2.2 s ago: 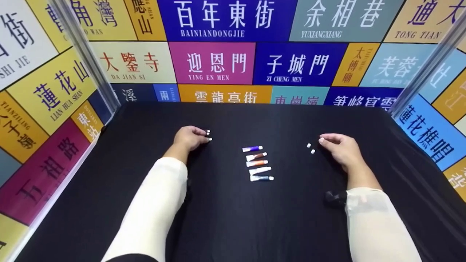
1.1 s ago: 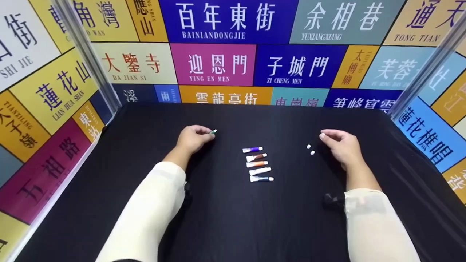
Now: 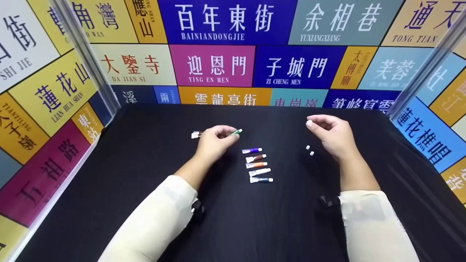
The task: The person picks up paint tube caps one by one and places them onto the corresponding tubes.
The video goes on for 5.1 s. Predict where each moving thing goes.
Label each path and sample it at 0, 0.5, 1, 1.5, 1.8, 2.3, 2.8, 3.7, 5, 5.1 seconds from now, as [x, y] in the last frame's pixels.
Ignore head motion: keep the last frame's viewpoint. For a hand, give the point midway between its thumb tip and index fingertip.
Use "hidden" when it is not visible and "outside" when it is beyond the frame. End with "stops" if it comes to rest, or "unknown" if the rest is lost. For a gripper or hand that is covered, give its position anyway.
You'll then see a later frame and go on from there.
green paint tube: [234, 133] [250, 139] [257, 145] [260, 151] [260, 151] [261, 154] [261, 156] [259, 153] stops
small white cap: [309, 123] [301, 122] [292, 130] [282, 142] [278, 146] [274, 151] [273, 152] [272, 150] stops
left hand: [242, 131] [259, 136] [267, 142] [270, 148] [270, 148] [272, 151] [274, 153] [271, 149] stops
right hand: [312, 118] [304, 118] [294, 126] [286, 141] [282, 145] [278, 149] [280, 152] [276, 149] [275, 146] [274, 145]

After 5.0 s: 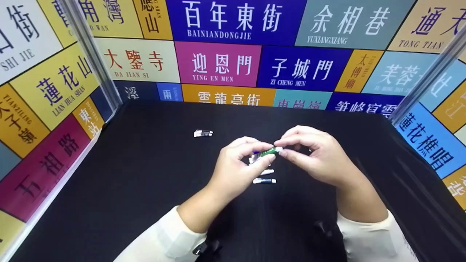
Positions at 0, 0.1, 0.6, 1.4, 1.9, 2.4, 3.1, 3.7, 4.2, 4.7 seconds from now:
green paint tube: [267, 153] [266, 153] [266, 152] [261, 139] [259, 131] [258, 135] [255, 141] [256, 144] stops
small white cap: [279, 149] [279, 149] [278, 147] [271, 135] [267, 128] [265, 134] [260, 140] [261, 143] stops
left hand: [278, 150] [278, 150] [277, 149] [267, 136] [265, 129] [262, 134] [259, 140] [260, 142] [260, 142] [258, 138]
right hand: [282, 147] [282, 146] [282, 145] [301, 124] [315, 115] [320, 122] [320, 134] [318, 147] stops

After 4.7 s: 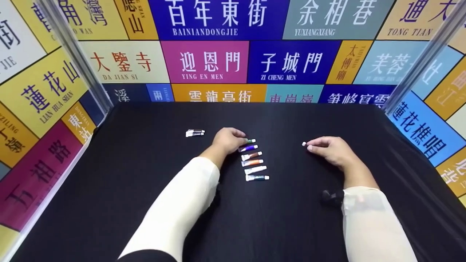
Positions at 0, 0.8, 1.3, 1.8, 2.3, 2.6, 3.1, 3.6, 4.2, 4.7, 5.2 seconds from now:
black paint tube: [195, 134] [198, 134] [199, 134] [198, 133] [197, 130] [200, 125] [213, 124] [229, 125] [241, 129] [244, 130] [250, 134]
small white cap: [309, 147] [311, 146] [311, 146] [310, 146] [308, 142] [305, 136] [299, 130] [295, 126] [290, 128] [290, 133] [289, 147]
left hand: [250, 135] [215, 125] [203, 129] [201, 134] [202, 130] [207, 124] [220, 122] [236, 123] [248, 126] [252, 127] [258, 131]
right hand: [311, 144] [313, 141] [313, 142] [313, 141] [310, 137] [308, 131] [302, 125] [299, 123] [295, 126] [294, 132] [294, 146]

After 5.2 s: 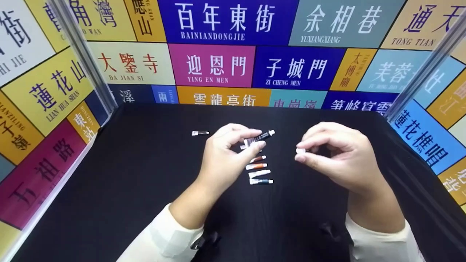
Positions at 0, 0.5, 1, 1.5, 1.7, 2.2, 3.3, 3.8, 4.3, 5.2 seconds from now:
black paint tube: [259, 138] [270, 147] [276, 154] [277, 155] [277, 156] [277, 157] [275, 154] [275, 152] [274, 152] [270, 148]
small white cap: [301, 151] [304, 154] [302, 151] [298, 152] [297, 153] [294, 153] [291, 150] [292, 148] [291, 148] [286, 143]
left hand: [266, 134] [278, 144] [285, 152] [286, 153] [286, 153] [287, 154] [285, 152] [283, 150] [283, 149] [279, 145]
right hand: [303, 150] [306, 154] [304, 152] [301, 151] [299, 152] [300, 153] [297, 148] [300, 140] [294, 145] [289, 141]

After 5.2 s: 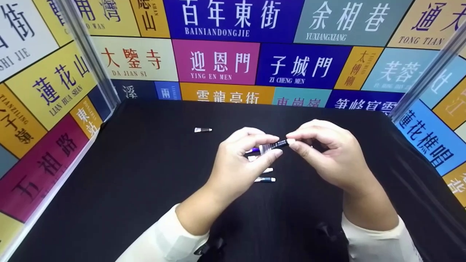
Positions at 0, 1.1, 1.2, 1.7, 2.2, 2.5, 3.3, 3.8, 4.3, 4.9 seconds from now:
black paint tube: [275, 146] [258, 130] [258, 129] [255, 127] [251, 131] [252, 133] [254, 136] stops
small white cap: [291, 141] [268, 125] [268, 125] [262, 126] [258, 130] [258, 133] stops
left hand: [283, 143] [262, 128] [262, 127] [258, 126] [253, 131] [254, 132] [255, 134] [256, 133] [246, 126] [217, 120]
right hand: [294, 139] [323, 108] [324, 108] [321, 116] [316, 126] [316, 131] [313, 144] [313, 144] [312, 141] [312, 138]

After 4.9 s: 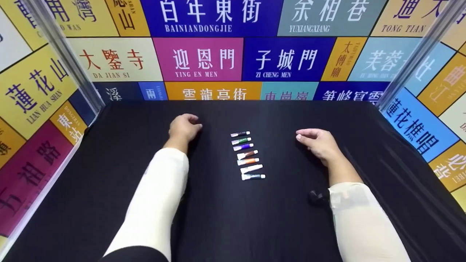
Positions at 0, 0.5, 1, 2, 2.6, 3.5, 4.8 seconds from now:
dark brown paint tube: [193, 129] [195, 129] [191, 129] [181, 119] [209, 122] [231, 126] [250, 143]
small white cap: [299, 137] [299, 136] [295, 132] [282, 123] [278, 124] [275, 131] [278, 151]
left hand: [204, 119] [198, 124] [196, 128] [187, 117] [217, 120] [239, 122] [261, 138]
right hand: [301, 131] [302, 131] [298, 126] [285, 118] [281, 119] [280, 129] [285, 147]

